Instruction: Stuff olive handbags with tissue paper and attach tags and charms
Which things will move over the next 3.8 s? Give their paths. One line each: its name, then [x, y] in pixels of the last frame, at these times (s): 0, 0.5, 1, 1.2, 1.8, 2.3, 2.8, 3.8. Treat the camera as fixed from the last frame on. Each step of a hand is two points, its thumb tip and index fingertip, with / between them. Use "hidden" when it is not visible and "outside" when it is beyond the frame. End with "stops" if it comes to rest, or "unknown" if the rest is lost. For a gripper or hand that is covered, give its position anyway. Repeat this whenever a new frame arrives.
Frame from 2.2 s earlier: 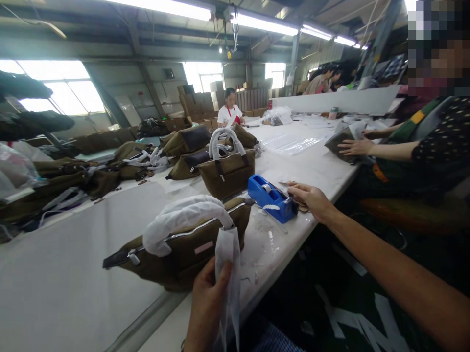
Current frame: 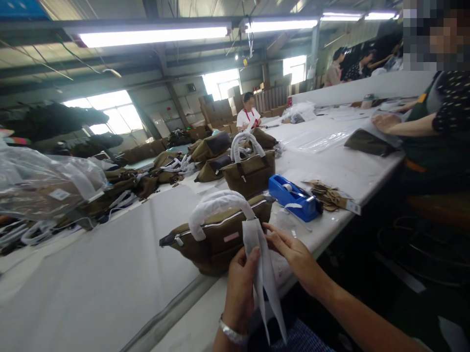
left hand: [260, 248]/[264, 243] [264, 248]/[264, 253] [265, 270]/[263, 261] [263, 278]/[259, 273] [260, 271]/[258, 269] [261, 273]/[258, 269] [263, 278]/[260, 271] [266, 284]/[246, 256]
right hand: [271, 235]/[261, 225] [271, 300]/[266, 289] [266, 288]/[265, 289] [282, 250]/[278, 247] [304, 189]/[304, 192] [312, 201]/[315, 208] [275, 265]/[279, 272] [272, 276]/[271, 253]

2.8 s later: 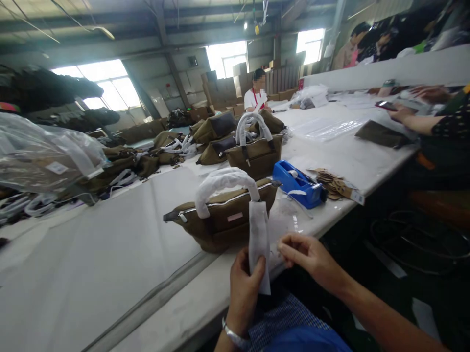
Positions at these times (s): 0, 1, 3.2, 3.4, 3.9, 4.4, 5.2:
white tissue paper: [258, 244] [264, 249] [243, 267] stops
brown barcode tag: hidden hidden [370, 119] [338, 141] [292, 225] hidden hidden
left hand: [263, 257]/[260, 250] [267, 262]/[247, 236] [305, 235]/[306, 230] [308, 223]/[287, 203] [262, 246]/[267, 241] [248, 269]/[257, 261] [196, 217]/[212, 216]
right hand: [278, 245]/[280, 252] [274, 255]/[272, 234] [366, 127]/[362, 128] [344, 144]/[338, 148] [296, 230]/[290, 230] [251, 274]/[246, 255] [204, 216]/[208, 225]

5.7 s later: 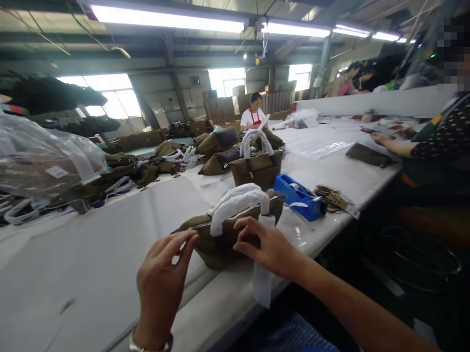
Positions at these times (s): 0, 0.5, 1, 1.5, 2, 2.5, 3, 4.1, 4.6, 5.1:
olive handbag: [224, 241] [224, 241] [224, 241] [224, 241] [224, 241] [224, 241] [224, 241] [250, 257] [258, 254] [297, 197]
brown barcode tag: hidden [242, 262] [245, 259] [239, 247] [238, 251] [238, 253] [234, 255] [234, 255] [234, 255] [293, 192]
left hand: [196, 240]/[195, 233] [230, 243]/[231, 240] [229, 243]/[235, 237] [231, 241]/[236, 236] [230, 243]/[234, 242] [230, 244]/[235, 245] [194, 253]/[185, 244] [263, 264]/[254, 239] [224, 263]/[227, 239] unknown
right hand: [235, 246]/[234, 232] [241, 244]/[238, 240] [240, 237]/[237, 239] [238, 234]/[240, 228] [238, 236]/[236, 234] [238, 238]/[232, 241] [285, 211]/[283, 203] [262, 270]/[251, 239] [285, 240]/[280, 222] [352, 182]/[347, 170]

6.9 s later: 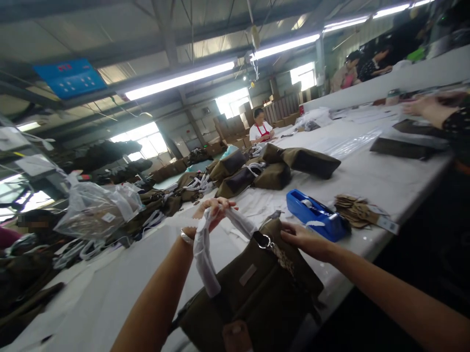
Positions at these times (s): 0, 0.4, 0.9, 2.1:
olive handbag: [250, 293] [261, 306] [253, 300] [241, 296]
leopard-print tassel charm: [281, 256] [292, 275] [280, 276] [280, 281]
left hand: [224, 212]/[214, 216] [211, 209]/[206, 196] [289, 278]/[269, 259] [282, 284]/[276, 272]

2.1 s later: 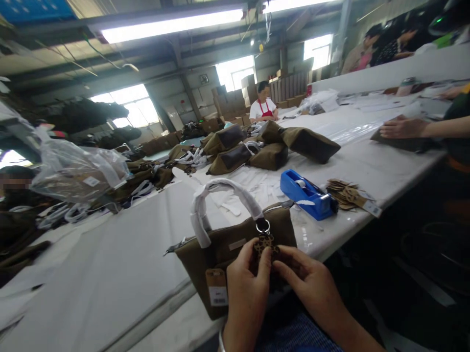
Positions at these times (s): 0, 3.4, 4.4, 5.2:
leopard-print tassel charm: [265, 248] [249, 236] [251, 240] [255, 234]
white tissue paper: hidden hidden [310, 308] [281, 290]
left hand: [267, 251]/[263, 240] [250, 238]/[250, 230] [252, 240]/[255, 247] [241, 240]/[261, 247]

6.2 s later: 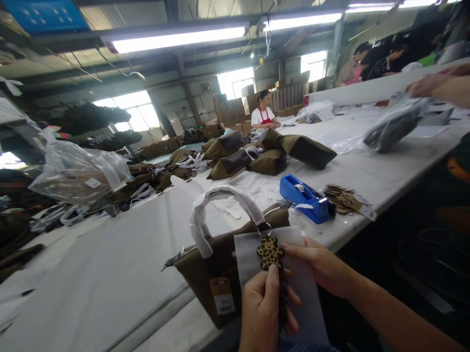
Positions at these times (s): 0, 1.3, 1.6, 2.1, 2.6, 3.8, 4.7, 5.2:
leopard-print tassel charm: [269, 252] [280, 258] [276, 255] [272, 248] [264, 250] hidden hidden hidden
white tissue paper: [290, 288] [299, 289] [300, 289] [288, 291] [271, 273] [261, 251] [268, 284] [263, 268]
left hand: [276, 262]/[291, 276] [281, 260]/[282, 254] [277, 259]/[278, 259] [277, 258]/[283, 256] [268, 265]/[265, 252] [266, 272]/[269, 258] [270, 267]/[268, 257] [269, 263]/[260, 254]
right hand: [279, 247]/[279, 261] [277, 249]/[267, 246] [302, 233]/[286, 246] [277, 261]/[275, 250] [270, 253]/[275, 260] [268, 254]/[279, 274] [266, 250]/[274, 268] [312, 198]/[307, 198]

